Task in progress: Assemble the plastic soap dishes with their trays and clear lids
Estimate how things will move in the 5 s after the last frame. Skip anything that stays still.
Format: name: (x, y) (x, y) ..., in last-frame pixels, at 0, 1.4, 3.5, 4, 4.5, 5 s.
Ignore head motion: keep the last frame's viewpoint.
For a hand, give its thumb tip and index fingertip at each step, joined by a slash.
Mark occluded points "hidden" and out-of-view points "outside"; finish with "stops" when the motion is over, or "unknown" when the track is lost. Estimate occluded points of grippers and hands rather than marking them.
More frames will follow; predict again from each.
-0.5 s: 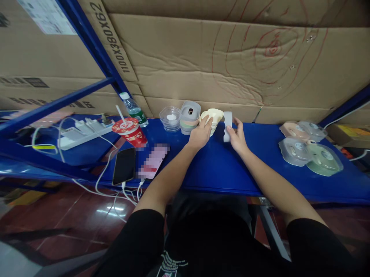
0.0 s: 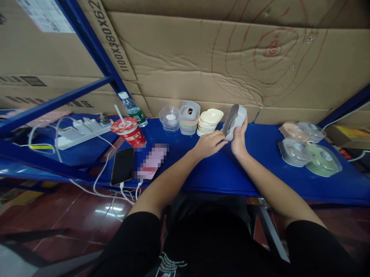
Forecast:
grey slotted soap dish: (234, 122) (191, 109) stops
grey slotted soap dish: (295, 154) (295, 154) (227, 147) (225, 145) (222, 139) (228, 133)
clear plastic lid: (295, 149) (295, 149) hidden hidden (168, 114) (168, 114)
cream soap tray: hidden hidden hidden hidden (230, 151) (220, 138)
left hand: (227, 143)/(227, 138) (199, 120)/(185, 106) unknown
right hand: (225, 127)/(249, 112) (255, 124)/(266, 121) (220, 142)/(221, 127) (219, 153)/(218, 134) (219, 149)/(218, 128) (225, 138)/(228, 116)

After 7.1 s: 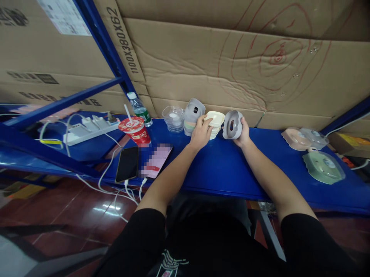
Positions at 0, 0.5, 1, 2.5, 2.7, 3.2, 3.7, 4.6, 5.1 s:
grey slotted soap dish: (232, 125) (233, 127) (235, 121) (216, 107) (212, 100) (196, 104) stops
peach slotted soap dish: (295, 140) (295, 140) (295, 140) (295, 140) (295, 140) (295, 140) (293, 134) (245, 148) (246, 146)
clear plastic lid: (296, 136) (296, 136) (296, 136) (296, 136) (296, 136) (296, 136) (295, 131) (231, 133) (164, 96)
left hand: (212, 127)/(213, 120) (215, 129)/(214, 118) (223, 136)/(226, 132) (198, 116)/(190, 109) (196, 115)/(189, 109) (197, 116)/(183, 105) (200, 119)/(187, 105) (219, 136)/(217, 121) (160, 108)/(155, 106)

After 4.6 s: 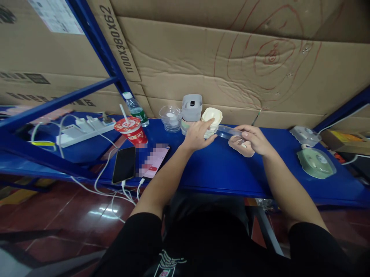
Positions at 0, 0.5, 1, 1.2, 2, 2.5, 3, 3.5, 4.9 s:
peach slotted soap dish: (241, 145) (242, 144) (240, 144) (238, 145) (234, 136) (240, 134) (228, 147) (223, 150) (195, 99)
clear plastic lid: (227, 132) (161, 95) (169, 113) stops
cream soap tray: hidden hidden hidden hidden hidden (227, 124) (220, 120) (230, 117) (215, 113)
left hand: (216, 135)/(214, 120) (156, 108)/(151, 105) (161, 113)/(155, 111) (165, 110)/(161, 107) (230, 152)/(223, 152) (221, 137)/(217, 135) (216, 130)/(215, 128) (229, 147)/(229, 136) (199, 107)/(200, 97)
right hand: (239, 132)/(232, 132) (247, 125)/(246, 121) (231, 146)/(232, 134) (231, 147)/(230, 133) (230, 137)/(242, 121) (243, 128)/(249, 116) (227, 146)/(228, 126) (225, 146)/(232, 121) (219, 110)/(228, 108)

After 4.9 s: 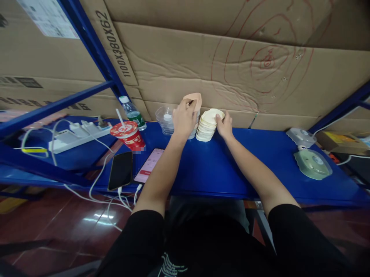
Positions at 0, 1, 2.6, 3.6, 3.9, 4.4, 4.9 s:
green slotted soap dish: (313, 165) (317, 163) (225, 150) (224, 151) (224, 150) (227, 144) (227, 144)
clear plastic lid: (315, 161) (319, 160) (194, 152) (166, 114) stops
cream soap tray: hidden hidden hidden hidden hidden (231, 156) (223, 157)
left hand: (197, 111)/(197, 101) (225, 150)/(224, 145) (194, 138)/(187, 141) (160, 111)/(148, 109) (193, 121)/(191, 118) (223, 154)/(220, 131) (221, 147)/(220, 131)
right hand: (216, 113)/(225, 111) (281, 144)/(294, 142) (223, 161)/(220, 145) (223, 162)/(220, 146) (223, 162)/(220, 142) (226, 154)/(227, 133) (230, 149)/(228, 131)

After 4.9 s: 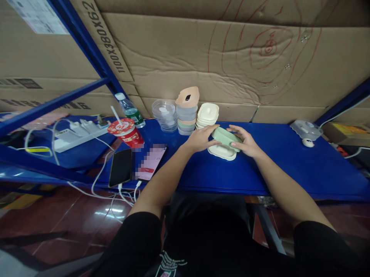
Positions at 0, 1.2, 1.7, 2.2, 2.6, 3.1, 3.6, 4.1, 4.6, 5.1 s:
green slotted soap dish: (226, 139) (200, 84) (189, 89) stops
cream soap tray: (222, 152) (222, 149) (222, 149) (223, 148) (233, 114) (208, 111) stops
grey slotted soap dish: (306, 132) (306, 132) (306, 132) (306, 132) (306, 132) (306, 132) (306, 132) (306, 132) (292, 129) (243, 143)
clear plastic lid: (307, 129) (307, 129) (307, 129) (307, 129) (307, 129) (307, 129) (307, 129) (307, 129) (293, 125) (243, 140)
left hand: (220, 142)/(219, 125) (200, 108)/(191, 96) (193, 103)/(182, 90) (192, 107)/(179, 94) (195, 113)/(178, 100) (199, 116)/(180, 102) (200, 116)/(179, 101) (199, 116)/(178, 101) (200, 115)/(179, 100) (202, 115)/(181, 100)
right hand: (229, 144)/(227, 126) (226, 144)/(226, 136) (222, 153)/(220, 143) (229, 162)/(223, 147) (231, 123)/(237, 116) (204, 123)/(212, 106) (205, 121)/(212, 110) (257, 119)/(270, 110) (277, 129)/(287, 124) (241, 153)/(238, 140)

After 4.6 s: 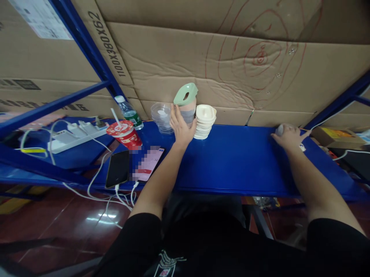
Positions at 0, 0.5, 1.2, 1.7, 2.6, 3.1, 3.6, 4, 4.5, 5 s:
grey slotted soap dish: (284, 132) (238, 145) (225, 149) (225, 149) (224, 148) (223, 146) (232, 131) (233, 130) (235, 130) (228, 132)
clear plastic lid: (285, 129) (238, 142) (226, 130) (162, 97) (162, 110) stops
cream soap tray: hidden hidden hidden hidden hidden hidden hidden (226, 131) (215, 106) (208, 113)
left hand: (197, 119)/(177, 104) (199, 119)/(180, 104) (211, 131)/(208, 123) (155, 109)/(155, 105) (159, 108)/(152, 107) (182, 114)/(176, 108) (226, 150)/(223, 146) (224, 145)/(221, 145) (210, 127)/(211, 126) (207, 123)/(207, 116)
right hand: (270, 132)/(280, 128) (236, 155)/(234, 142) (244, 118)/(223, 124) (236, 125)/(232, 124) (216, 150)/(218, 137) (220, 154)/(216, 137) (230, 131)/(242, 119) (233, 130)/(243, 118) (234, 127)/(243, 119) (226, 131)/(233, 123)

